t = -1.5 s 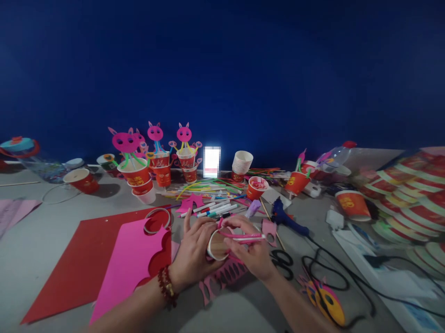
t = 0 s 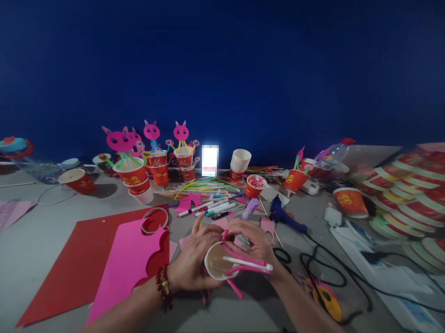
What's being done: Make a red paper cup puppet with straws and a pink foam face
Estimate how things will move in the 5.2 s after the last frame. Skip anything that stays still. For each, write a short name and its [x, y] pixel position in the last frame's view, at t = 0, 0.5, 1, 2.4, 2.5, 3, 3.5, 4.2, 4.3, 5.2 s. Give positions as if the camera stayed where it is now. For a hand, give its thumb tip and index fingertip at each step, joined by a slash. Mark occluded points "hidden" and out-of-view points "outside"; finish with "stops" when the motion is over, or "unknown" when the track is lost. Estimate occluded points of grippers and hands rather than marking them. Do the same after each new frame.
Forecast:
red paper cup with pink and white straws: [222, 260] [222, 261] [221, 260] [222, 258] [222, 258] [221, 257] [222, 255] [221, 256] [221, 256] [212, 243]
left hand: [227, 277]/[229, 245] [226, 276]/[229, 244] [227, 276]/[229, 244] [227, 276]/[228, 244] [227, 277]/[228, 244] [228, 275]/[227, 240] [228, 273]/[225, 236] [228, 276]/[224, 238] [228, 276]/[225, 238] [218, 256]/[213, 226]
right hand: [225, 242]/[223, 239] [225, 242]/[224, 240] [225, 242]/[223, 240] [225, 239]/[224, 240] [225, 239]/[224, 240] [225, 237]/[223, 239] [225, 239]/[223, 238] [225, 237]/[223, 239] [225, 237]/[224, 239] [232, 260]/[223, 254]

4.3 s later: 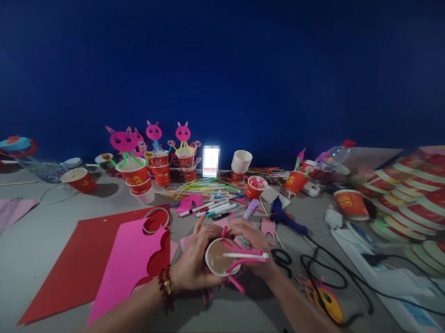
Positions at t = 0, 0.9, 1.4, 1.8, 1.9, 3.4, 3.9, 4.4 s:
red paper cup with pink and white straws: [222, 256] [214, 243] [214, 242] [215, 241] [215, 241] [232, 242] [236, 229] [231, 227]
left hand: [229, 276]/[226, 239] [219, 256]/[214, 226] [219, 254]/[212, 225] [222, 257]/[211, 224] [223, 259]/[210, 223] [194, 211]/[196, 234] unknown
right hand: [227, 237]/[225, 239] [233, 260]/[224, 254] [231, 259]/[223, 257] [228, 254]/[227, 224] [225, 255]/[224, 221] [253, 229]/[236, 206] [256, 216]/[246, 196] [249, 218]/[245, 198]

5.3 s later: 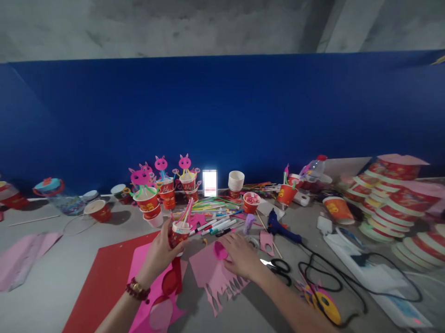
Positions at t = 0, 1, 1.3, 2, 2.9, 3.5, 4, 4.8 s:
red paper cup with pink and white straws: [180, 236] [193, 241] [202, 247] [194, 244] stops
pink foam face: [220, 250] [220, 236] [220, 246] [223, 262] stops
thin white tape roll: [166, 242] [166, 242] [166, 242] [166, 242] [166, 242] [167, 243] [164, 238] [160, 223]
left hand: [184, 238]/[174, 218] [192, 237]/[182, 221] [204, 248]/[209, 235] [214, 268]/[215, 260] [219, 290]/[226, 281] [155, 250]/[166, 244] [160, 247]/[165, 247] [160, 239]/[167, 235]
right hand: [225, 260]/[218, 243] [226, 237]/[226, 240] [227, 236]/[230, 242] [232, 262]/[233, 265] [232, 265]/[230, 262] [236, 264]/[233, 268] [235, 261]/[234, 266] [236, 261]/[233, 263]

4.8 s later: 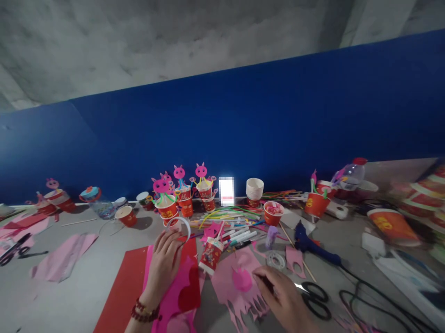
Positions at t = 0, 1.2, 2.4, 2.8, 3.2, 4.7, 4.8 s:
thin white tape roll: [178, 231] [169, 238] [212, 257] [224, 266] [232, 269] [236, 273] [236, 272]
left hand: [179, 247]/[185, 244] [175, 252]/[176, 247] [214, 279]/[219, 275] [232, 293]/[246, 292] [231, 292]/[241, 293] stops
right hand: [258, 279]/[254, 281] [193, 310]/[185, 282] [228, 296]/[224, 263] [246, 280]/[240, 259] [249, 284]/[248, 280] [254, 294]/[257, 304] [254, 293]/[257, 303]

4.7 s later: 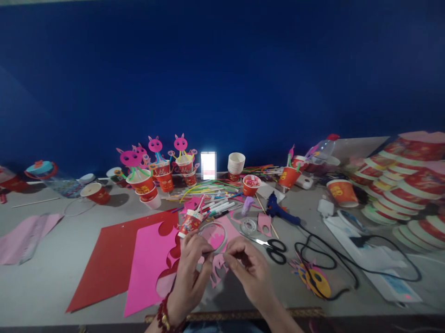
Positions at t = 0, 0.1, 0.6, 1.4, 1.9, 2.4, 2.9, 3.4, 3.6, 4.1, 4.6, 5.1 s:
pink foam face: [216, 240] [216, 240] [216, 240] [216, 240] [216, 242] [216, 242] [217, 242] [217, 241] [216, 240] [214, 231] [216, 221] [215, 219]
thin white tape roll: [212, 239] [212, 239] [212, 238] [202, 272] hidden hidden hidden hidden hidden [200, 273] stops
small strip of white tape: hidden hidden [223, 254] [223, 244] [218, 242] [218, 241] [219, 240] [220, 240] [218, 238] hidden hidden hidden
left hand: [208, 253]/[214, 257] [208, 253]/[213, 257] [207, 254]/[212, 257] [201, 289]/[207, 290] [218, 266]/[220, 252] [219, 268]/[220, 247] [223, 269]/[219, 246] [221, 269]/[219, 245] [217, 265]/[219, 246] [217, 224]/[211, 234] [213, 223]/[215, 228] [214, 227]/[219, 227]
right hand: [227, 255]/[229, 262] [227, 254]/[229, 261] [227, 256]/[229, 264] [227, 241]/[229, 244] [225, 237]/[224, 243] [226, 238]/[225, 243] [229, 235]/[226, 238] [228, 243]/[225, 240] [227, 242]/[225, 240] [221, 225]/[223, 220] [223, 223]/[218, 221] [221, 225]/[216, 222]

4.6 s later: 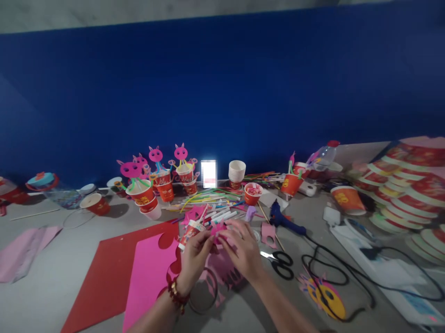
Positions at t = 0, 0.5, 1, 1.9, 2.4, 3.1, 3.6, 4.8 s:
pink foam face: [218, 234] [217, 232] [216, 233] [217, 236] [216, 236] [218, 238] [218, 232] [230, 226]
left hand: [215, 235]/[216, 241] [216, 240]/[221, 239] [216, 241]/[222, 245] [214, 244]/[219, 245] [214, 246]/[219, 246] [214, 244]/[220, 245] [211, 235]/[214, 242] [199, 233]/[186, 211]
right hand: [225, 236]/[220, 233] [223, 238]/[217, 234] [224, 239]/[216, 235] [223, 241]/[216, 240] [222, 242]/[216, 240] [226, 239]/[220, 240] [238, 225]/[237, 234] [237, 225]/[238, 228]

